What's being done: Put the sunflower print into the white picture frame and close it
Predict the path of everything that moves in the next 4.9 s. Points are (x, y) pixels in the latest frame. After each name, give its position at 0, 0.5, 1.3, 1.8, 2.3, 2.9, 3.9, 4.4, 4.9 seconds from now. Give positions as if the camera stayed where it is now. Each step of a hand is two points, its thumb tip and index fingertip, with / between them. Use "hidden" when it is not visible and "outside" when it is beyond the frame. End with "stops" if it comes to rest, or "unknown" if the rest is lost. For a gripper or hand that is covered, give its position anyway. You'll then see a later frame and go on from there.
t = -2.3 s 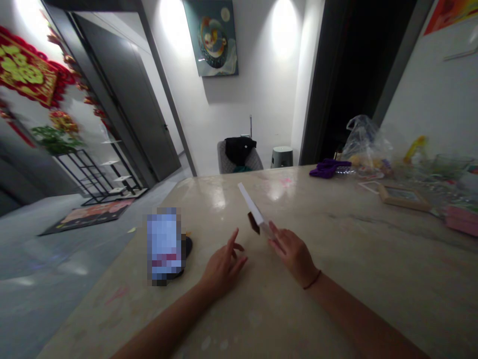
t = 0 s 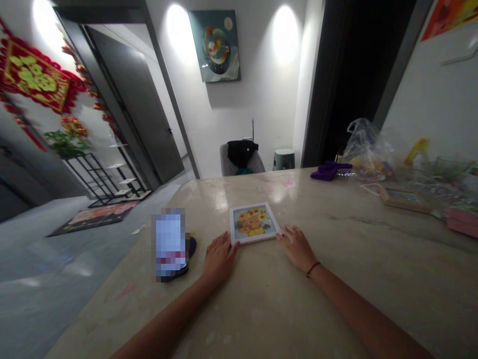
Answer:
white picture frame: (254, 223) (257, 225) (252, 221) (255, 224) (248, 214) (235, 224) (244, 226) (255, 230) (262, 235)
brown backing board with stand: hidden hidden hidden hidden (251, 218) (236, 223) (244, 224) (255, 229) (262, 234)
left hand: (236, 243)/(233, 237) (233, 241)/(235, 237) (237, 251)/(245, 235) (240, 248)/(244, 239) (239, 244)/(239, 239) (243, 245)/(239, 249) (241, 243)/(228, 229) (244, 250)/(233, 235) (249, 260)/(240, 245)
right hand: (277, 235)/(278, 232) (279, 235)/(279, 234) (265, 250)/(271, 241) (273, 235)/(269, 236) (274, 236)/(271, 235) (261, 256)/(257, 234) (274, 248)/(261, 238) (278, 247)/(273, 240) (276, 246)/(279, 237)

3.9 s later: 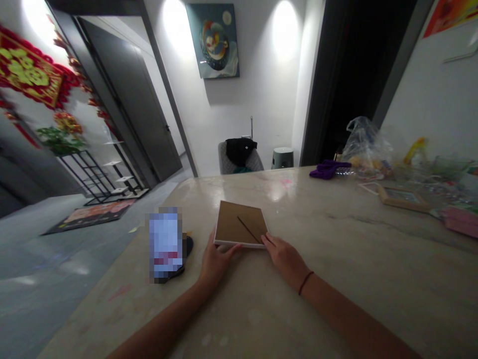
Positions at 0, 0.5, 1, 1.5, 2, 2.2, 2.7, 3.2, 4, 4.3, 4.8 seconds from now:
white picture frame: (242, 225) (253, 230) (261, 235) (265, 236) stops
brown backing board with stand: (242, 223) (253, 229) (261, 234) (265, 235) stops
left hand: (239, 243)/(226, 228) (241, 250)/(231, 234) (247, 260)/(238, 244) (249, 266)/(247, 247) (249, 267)/(247, 256) (250, 267)/(248, 251) (251, 267)/(248, 253) (250, 267)/(248, 253) (246, 269)/(248, 260) (241, 268)/(247, 260) (239, 266)/(248, 260)
right hand: (273, 248)/(259, 237) (277, 247)/(271, 239) (274, 246)/(278, 237) (277, 238)/(280, 229) stops

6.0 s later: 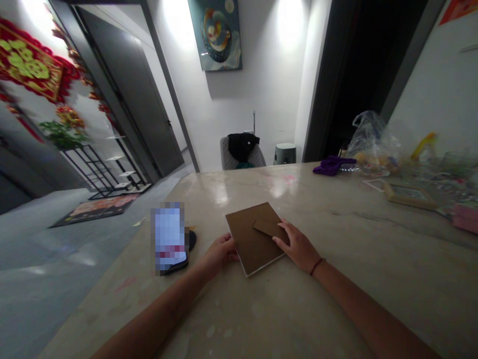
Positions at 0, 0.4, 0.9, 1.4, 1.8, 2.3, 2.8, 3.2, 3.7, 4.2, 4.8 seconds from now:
white picture frame: (258, 237) (258, 237) (258, 238) (258, 238) (258, 240) (265, 236) (268, 235) (269, 235) (280, 234) (285, 232) (286, 234)
brown backing board with stand: (258, 236) (259, 235) (258, 237) (258, 237) (257, 239) (264, 234) (260, 235) (260, 235) (256, 237) (253, 235) (254, 226)
sunflower print: hidden hidden hidden hidden hidden hidden hidden (283, 218) (286, 231) stops
left hand: (244, 240)/(247, 236) (241, 241)/(244, 236) (242, 243)/(247, 235) (239, 239)/(245, 235) (232, 229)/(241, 238) (237, 237)/(236, 229) (239, 241)/(246, 241) (236, 241)/(235, 249) (229, 240)/(231, 247) (225, 235)/(229, 239) (228, 233)/(230, 242)
right hand: (275, 238)/(276, 225) (276, 237)/(277, 226) (275, 238)/(276, 226) (275, 238)/(276, 226) (275, 241)/(274, 227) (278, 237)/(280, 226) (272, 239)/(275, 229) (294, 228)/(289, 223) (302, 226)/(301, 221) (309, 224)/(307, 220) (283, 228)/(280, 220)

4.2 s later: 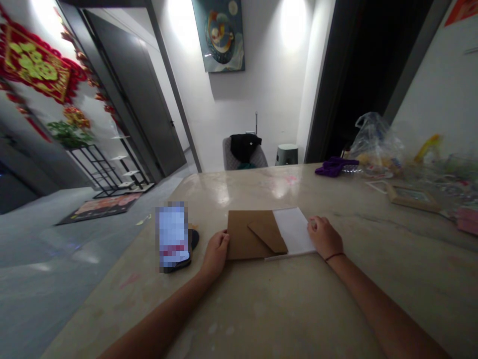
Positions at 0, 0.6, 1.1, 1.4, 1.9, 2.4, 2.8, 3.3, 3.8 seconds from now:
white picture frame: (286, 232) (288, 234) (288, 234) (275, 242) (259, 230) (259, 232) (259, 232) (260, 232) (261, 236)
brown backing board with stand: (255, 234) (256, 225) (317, 210) (315, 215) (306, 220) stops
sunflower print: (290, 230) (290, 228) (290, 228) (276, 240) (259, 228) (258, 230) (254, 227) (260, 226) (261, 231)
left hand: (227, 234)/(231, 238) (230, 232)/(233, 240) (261, 274)/(266, 259) (257, 267)/(250, 254) (249, 256)/(238, 259) (251, 257)/(242, 233) (252, 257)/(244, 235) (251, 257)/(244, 238) (249, 252)/(241, 232)
right hand: (310, 224)/(308, 221) (284, 227)/(282, 220) (350, 215)/(347, 209) (347, 217)/(343, 212) (330, 220)/(328, 215) (271, 242)/(273, 228) (265, 250)/(269, 229) (282, 232)/(284, 216) (283, 230)/(282, 225)

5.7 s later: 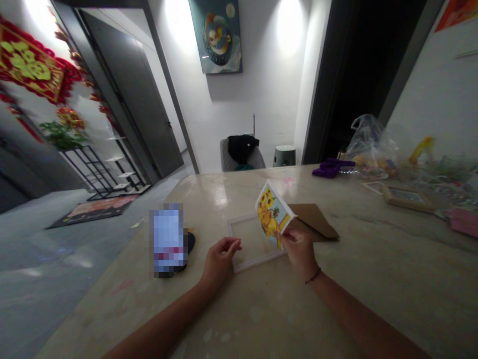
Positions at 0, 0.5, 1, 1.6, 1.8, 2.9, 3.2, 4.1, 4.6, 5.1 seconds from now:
white picture frame: (259, 240) (259, 240) (259, 240) (259, 240) (259, 240) (256, 239) (256, 239) (255, 237) (254, 235) (254, 227)
sunflower print: (273, 213) (260, 222) (245, 231) (271, 213) (287, 207) (255, 234) (254, 237) (253, 235) (251, 235) (253, 227)
left hand: (239, 242)/(241, 244) (240, 241)/(244, 245) (233, 238)/(236, 241) (237, 245)/(236, 236) (242, 251)/(238, 239) (233, 248)/(230, 232) (235, 244)/(230, 230) (249, 259)/(235, 235) (250, 259)/(234, 237) (235, 250)/(234, 230)
right hand: (275, 233)/(273, 233) (268, 244)/(265, 236) (269, 246)/(266, 232) (293, 223)/(291, 224) (305, 220)/(305, 221) (278, 236)/(276, 229) (272, 241)/(270, 230) (266, 255)/(270, 232) (269, 249)/(267, 232) (306, 228)/(313, 216)

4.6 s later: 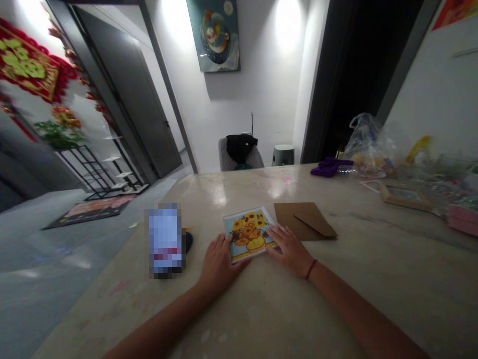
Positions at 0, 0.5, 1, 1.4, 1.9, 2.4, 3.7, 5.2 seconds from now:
white picture frame: (252, 235) (252, 227) (256, 227) (259, 230) (266, 235) (261, 241) (257, 242) (256, 225)
brown backing board with stand: (302, 221) (302, 221) (304, 207) (270, 225) (265, 231) (260, 237) (256, 241) (256, 224)
sunflower print: (249, 234) (251, 226) (255, 226) (242, 228) hidden hidden hidden hidden
left hand: (247, 259)/(232, 237) (232, 251)/(231, 230) (235, 251)/(233, 250) (241, 257)/(242, 257) (245, 261)/(246, 255) (253, 270)/(244, 238) (253, 276)/(243, 246) (237, 250)/(242, 248)
right hand: (267, 249)/(265, 231) (304, 227)/(311, 215) (317, 215)/(314, 209) (282, 229)/(276, 221) (276, 234)/(271, 228) (272, 240)/(267, 235) (275, 237)/(277, 224) (277, 242)/(273, 230)

